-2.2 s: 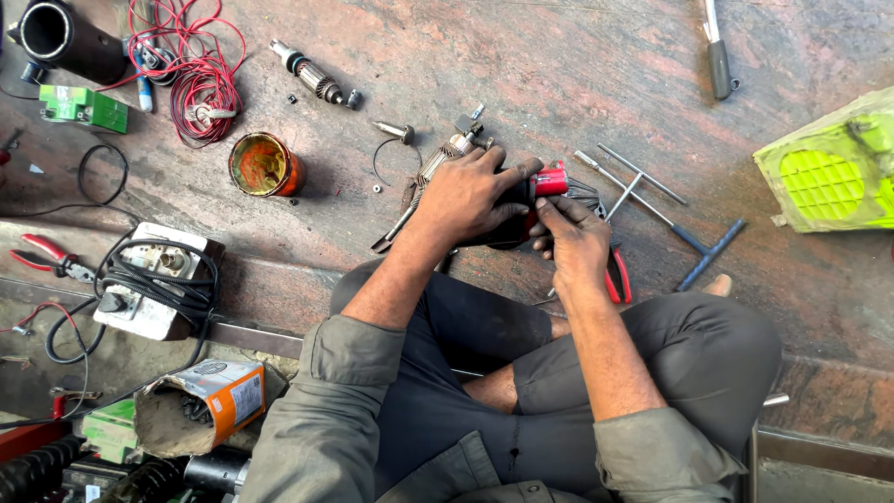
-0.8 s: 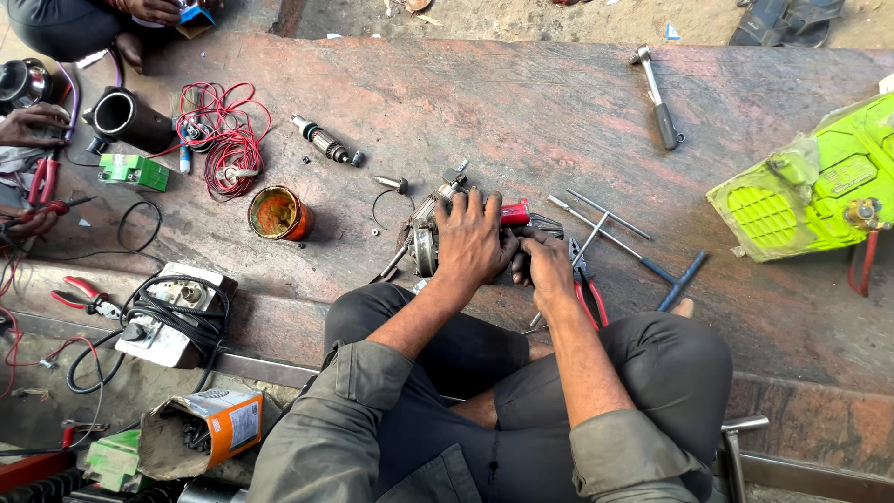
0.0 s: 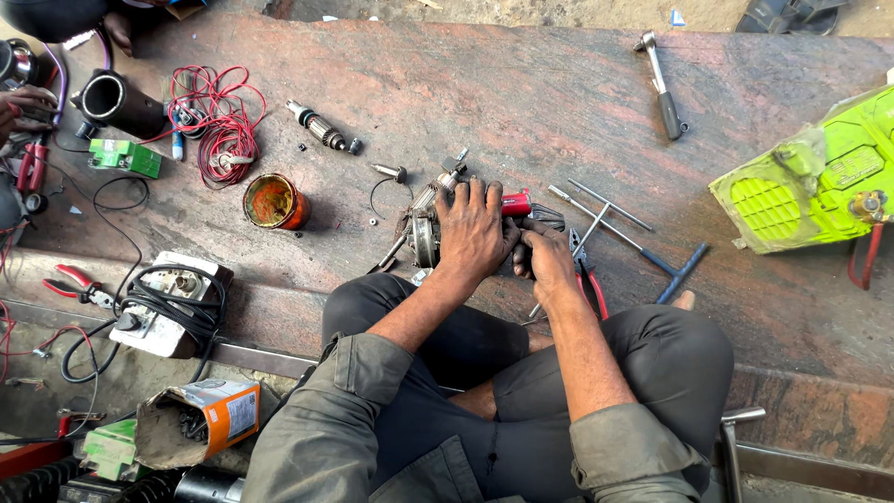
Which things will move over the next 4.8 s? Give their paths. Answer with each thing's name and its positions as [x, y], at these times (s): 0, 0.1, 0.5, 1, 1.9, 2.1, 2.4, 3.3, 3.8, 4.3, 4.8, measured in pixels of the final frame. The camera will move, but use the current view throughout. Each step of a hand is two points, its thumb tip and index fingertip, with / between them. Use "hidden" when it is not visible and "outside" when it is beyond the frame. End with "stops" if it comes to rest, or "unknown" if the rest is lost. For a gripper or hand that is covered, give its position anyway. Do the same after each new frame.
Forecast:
left hand: [517, 228]/[494, 187] [516, 228]/[493, 186] [512, 227]/[493, 184] [475, 237]/[487, 187] [487, 238]/[500, 192] [487, 240]/[499, 190] [486, 240]/[501, 189] [486, 241]/[500, 190] [485, 240]/[500, 192] [483, 241]/[498, 193] [472, 247]/[483, 192]
right hand: [525, 232]/[508, 226] [524, 232]/[507, 228] [521, 233]/[507, 226] [510, 228]/[507, 232] [511, 227]/[509, 235] [513, 231]/[509, 232] [512, 230]/[509, 236] [514, 230]/[509, 235] [512, 231]/[507, 238] stops

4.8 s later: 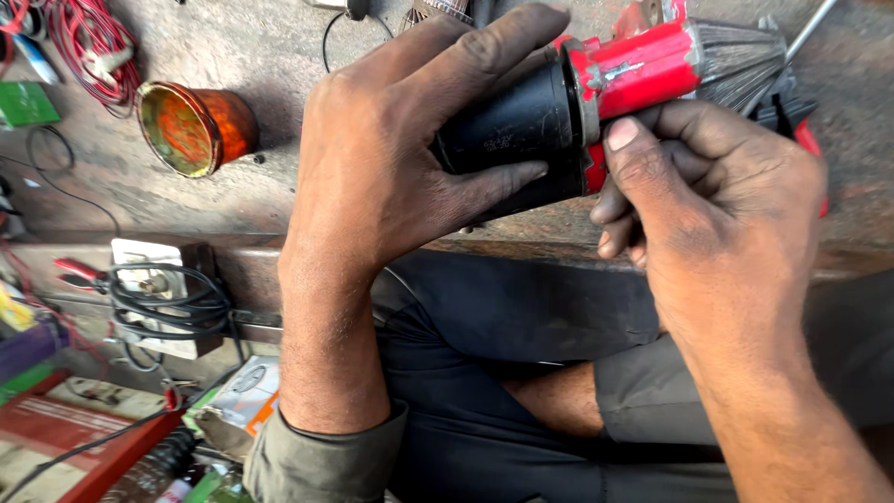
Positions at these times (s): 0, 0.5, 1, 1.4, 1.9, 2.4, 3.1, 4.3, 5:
red and black starter motor: [559, 119] [562, 110] [563, 109] [562, 112] [555, 110] [558, 105] [578, 125] [584, 131] [612, 118]
small metal bolt: hidden hidden hidden hidden hidden hidden [861, 95] hidden outside
left hand: [525, 175]/[533, 26] [516, 184]/[516, 47] [516, 181]/[517, 49] [520, 178]/[520, 50] [518, 179]/[519, 59] [516, 179]/[520, 54] [525, 219]/[538, 116] [558, 221]/[575, 100] [578, 228]/[640, 85]
right hand: [617, 130]/[606, 132] [622, 132]/[607, 132] [617, 128]/[598, 140] [619, 125]/[596, 147] [619, 121]/[600, 137] [613, 130]/[598, 140] [788, 124]/[738, 115] [629, 107]/[640, 76] outside

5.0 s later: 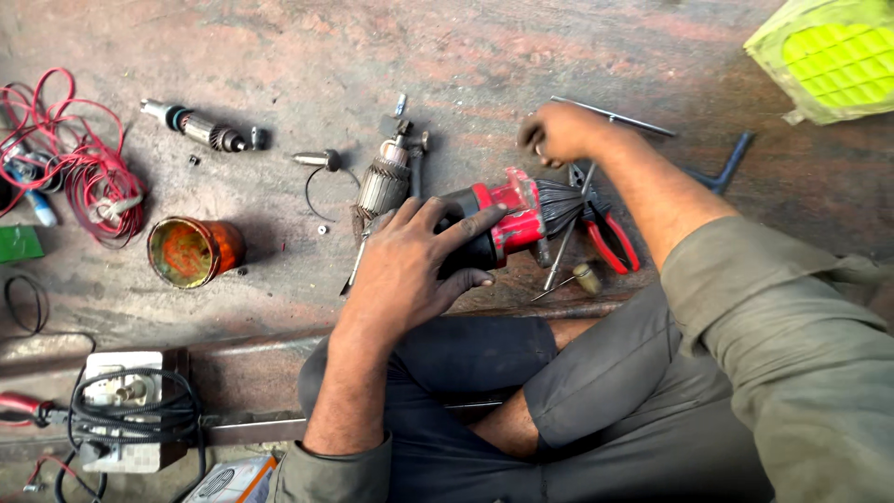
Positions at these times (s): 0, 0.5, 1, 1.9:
silver T-handle socket wrench: [583, 193] [583, 183] [704, 123] [648, 157]
left hand: [485, 285]/[498, 208] [498, 267]/[492, 206] [507, 267]/[488, 204] [508, 257]/[485, 211]
right hand: [534, 144]/[516, 142] [590, 132]/[654, 84] [800, 62]/[788, 62] [720, 119]/[744, 116]

